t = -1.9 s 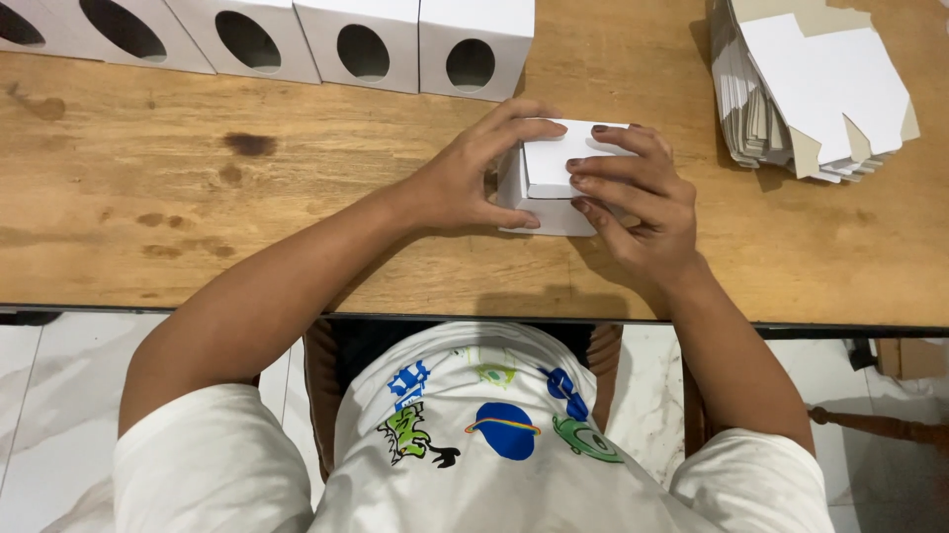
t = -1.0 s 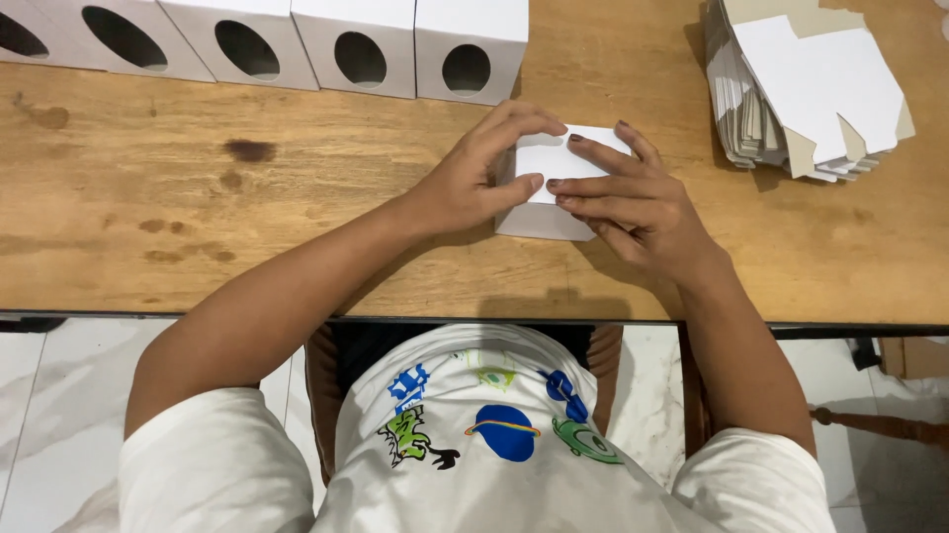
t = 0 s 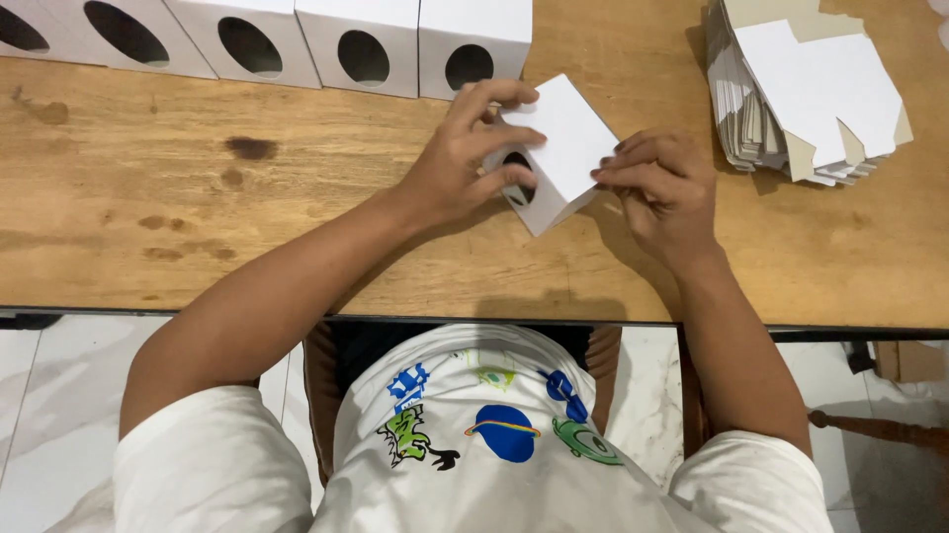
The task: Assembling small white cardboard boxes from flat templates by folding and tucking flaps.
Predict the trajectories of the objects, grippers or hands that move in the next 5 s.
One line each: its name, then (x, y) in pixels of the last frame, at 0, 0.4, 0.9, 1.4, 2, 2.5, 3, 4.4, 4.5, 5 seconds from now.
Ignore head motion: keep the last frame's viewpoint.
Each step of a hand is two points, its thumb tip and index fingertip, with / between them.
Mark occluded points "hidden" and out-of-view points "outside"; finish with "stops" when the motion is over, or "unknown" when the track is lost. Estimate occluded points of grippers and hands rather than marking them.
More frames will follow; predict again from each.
white cardboard box with oval window: (556, 152) (571, 142) (570, 141) (570, 141) (524, 128) (353, 99) (252, 72) (206, 74) (198, 68) (199, 64)
left hand: (542, 178)/(544, 146) (544, 167)/(549, 145) (544, 162)/(545, 143) (543, 160)/(546, 141) (501, 143)/(491, 121) (305, 115)/(292, 100) (190, 96)/(188, 72) (143, 110)/(138, 66) (151, 94)/(156, 90) (579, 226)/(611, 205)
right hand: (605, 164)/(598, 179) (587, 167)/(585, 161) (595, 163)/(591, 163) (600, 164)/(595, 160) (573, 161)/(562, 126) (408, 135)/(374, 90) (293, 107)/(252, 59) (245, 114)/(193, 46) (281, 135)/(256, 79) (750, 90)/(754, 68)

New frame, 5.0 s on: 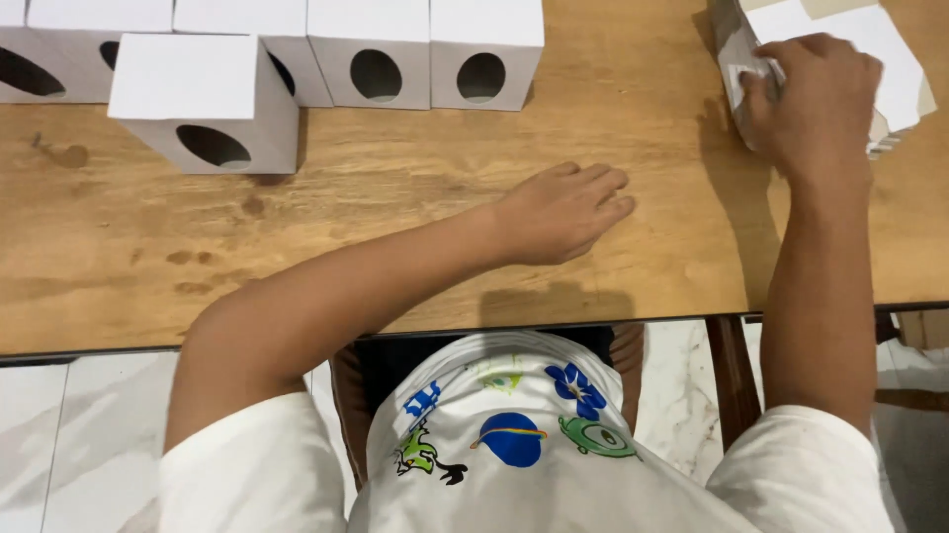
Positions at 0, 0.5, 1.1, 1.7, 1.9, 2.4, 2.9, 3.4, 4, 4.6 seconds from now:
white cardboard box template with oval window: (830, 52) (864, 72) (864, 74) (858, 76) (862, 81) (845, 69) (866, 46) (708, 128) (644, 268) (633, 231)
left hand: (593, 227)/(624, 203) (750, 163)/(779, 112) (735, 158)/(773, 104) (733, 155)/(766, 112) (732, 156)/(766, 112) (732, 160)/(771, 111) (768, 37)/outside (559, 133)/(572, 103) (571, 169)/(584, 157) (514, 112)/(563, 105)
right hand: (755, 76)/(757, 54) (793, 95)/(805, 111) (784, 105)/(799, 87) (794, 112)/(801, 81) (797, 119)/(805, 88) (883, 77)/(876, 51) (921, 36)/outside (686, 196)/(753, 70) (611, 274)/(573, 174) (593, 243)/(579, 138)

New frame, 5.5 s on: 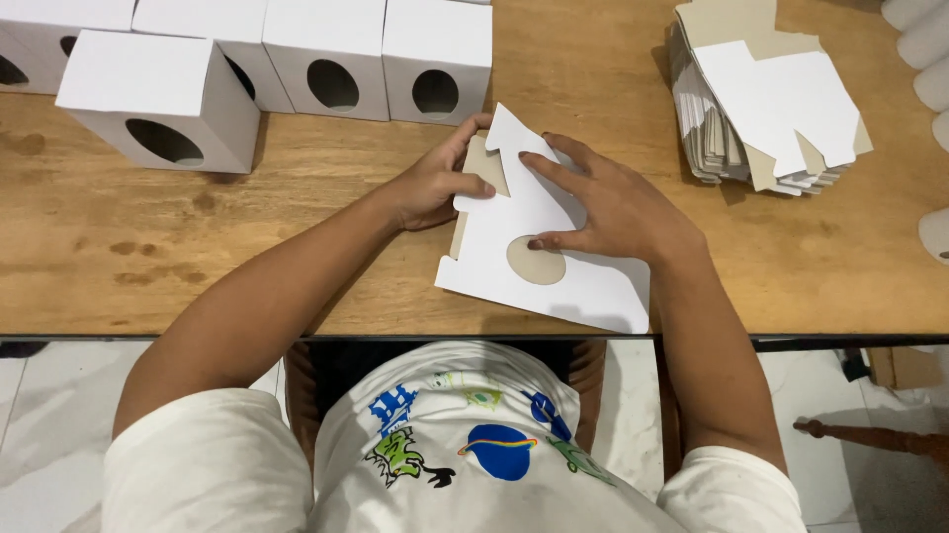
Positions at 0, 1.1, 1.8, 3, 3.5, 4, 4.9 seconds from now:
left hand: (487, 193)/(505, 125) (477, 149)/(473, 150) (462, 135)/(490, 145) (518, 188)/(513, 186) (523, 192)/(522, 195) (524, 181)/(518, 188) (537, 190)/(519, 184)
right hand: (532, 243)/(525, 157) (552, 204)/(551, 132) (564, 191)/(555, 163) (544, 189)/(553, 189) (533, 197)/(535, 193) (564, 184)/(578, 187) (543, 194)/(556, 196)

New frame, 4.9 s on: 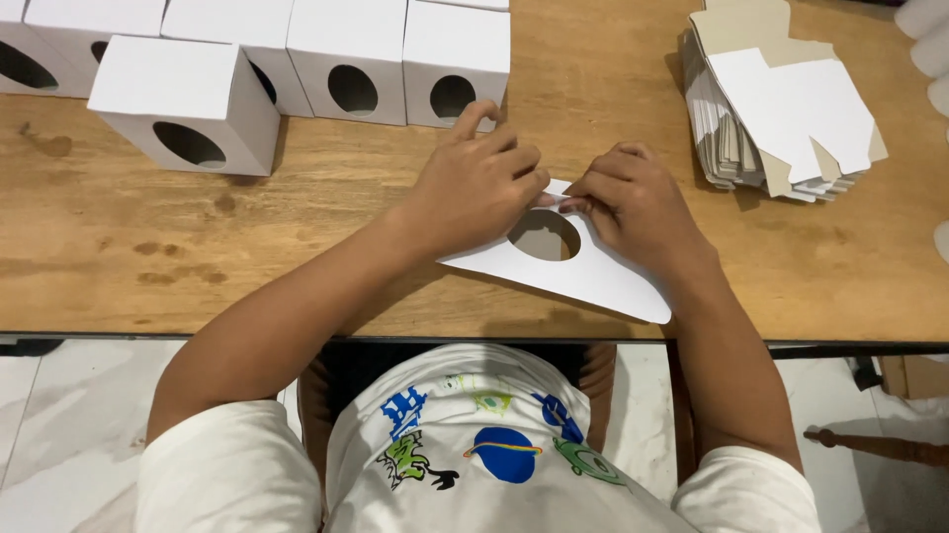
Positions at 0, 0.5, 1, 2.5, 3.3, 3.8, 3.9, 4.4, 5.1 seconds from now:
white cardboard box template with oval window: (552, 240) (553, 231) (534, 201) (543, 178) (544, 169) (547, 160) (552, 168) (547, 157) (565, 196)
left hand: (556, 193)/(538, 188) (560, 171)/(517, 170) (511, 136)/(481, 145) (528, 219)/(528, 194) (533, 213)/(523, 208) (531, 204)/(524, 202) (528, 205)/(517, 205) (517, 185)/(511, 190) (543, 181)/(534, 142)
right hand: (561, 197)/(574, 200) (582, 182)/(589, 184) (566, 275)/(569, 237) (564, 222)/(547, 194) (558, 202)/(565, 212) (555, 198)/(563, 199) (563, 192)/(572, 200) (574, 185)/(578, 187) (625, 152)/(628, 150)

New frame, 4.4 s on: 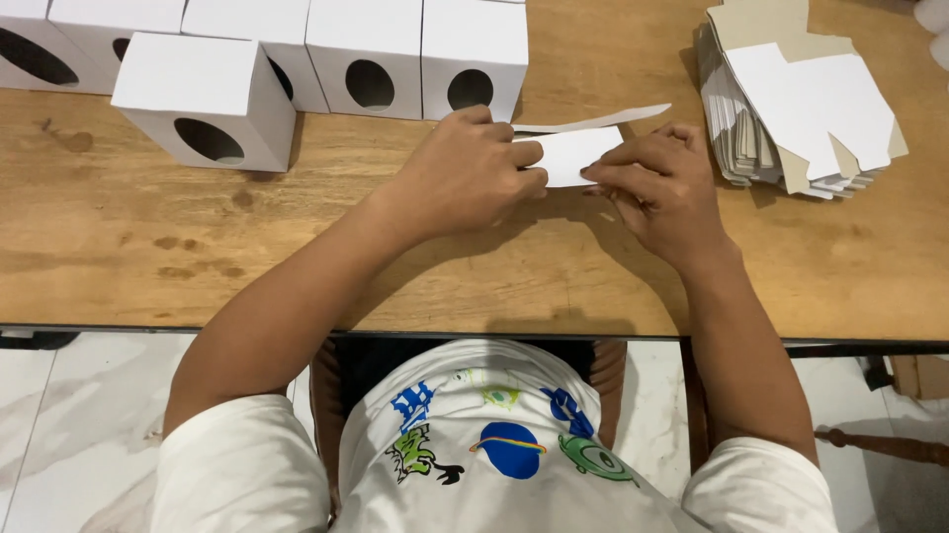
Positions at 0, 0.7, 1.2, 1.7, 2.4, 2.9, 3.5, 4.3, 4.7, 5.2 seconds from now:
white cardboard box template with oval window: (564, 151) (582, 189) (577, 205) (580, 195) (576, 182) (573, 181) (575, 197) (555, 203) (555, 192) (639, 103)
left hand: (533, 179)/(527, 183) (561, 175)/(552, 135) (550, 281)/(569, 201) (541, 272)/(556, 216) (548, 233)/(545, 236) (549, 238)/(546, 242) (557, 246)/(529, 226) (539, 164)/(523, 133) (536, 137)/(521, 124) (535, 118)/(521, 100)
right hand: (590, 179)/(594, 181) (643, 145)/(646, 143) (565, 287)/(554, 204) (566, 277)/(554, 222) (572, 228)/(573, 233) (603, 230)/(575, 238) (608, 231)/(584, 211) (598, 229)/(601, 145) (612, 166)/(638, 96) (687, 116)/(743, 100)

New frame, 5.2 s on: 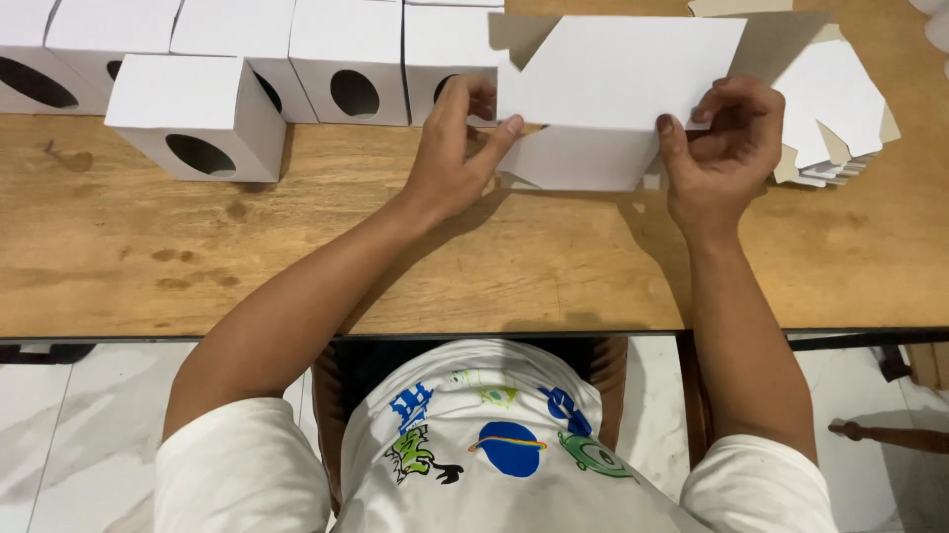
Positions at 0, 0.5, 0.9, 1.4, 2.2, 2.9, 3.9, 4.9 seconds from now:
white cardboard box template with oval window: (615, 101) (578, 129) (576, 144) (577, 152) (589, 102) (533, 139) (538, 115) (577, 185)
left hand: (514, 120)/(501, 103) (517, 125)/(520, 120) (535, 170)/(535, 158) (532, 166)/(533, 159) (486, 135)/(457, 41) (479, 109)/(494, 52) (561, 204)/(507, 98) (542, 267)/(512, 172)
right hand: (663, 112)/(716, 93) (614, 143)/(663, 69) (609, 154)/(616, 125) (589, 173)/(597, 126) (682, 113)/(666, 96) (594, 180)/(576, 140) (522, 231)/(531, 175) (623, 265)/(671, 223)

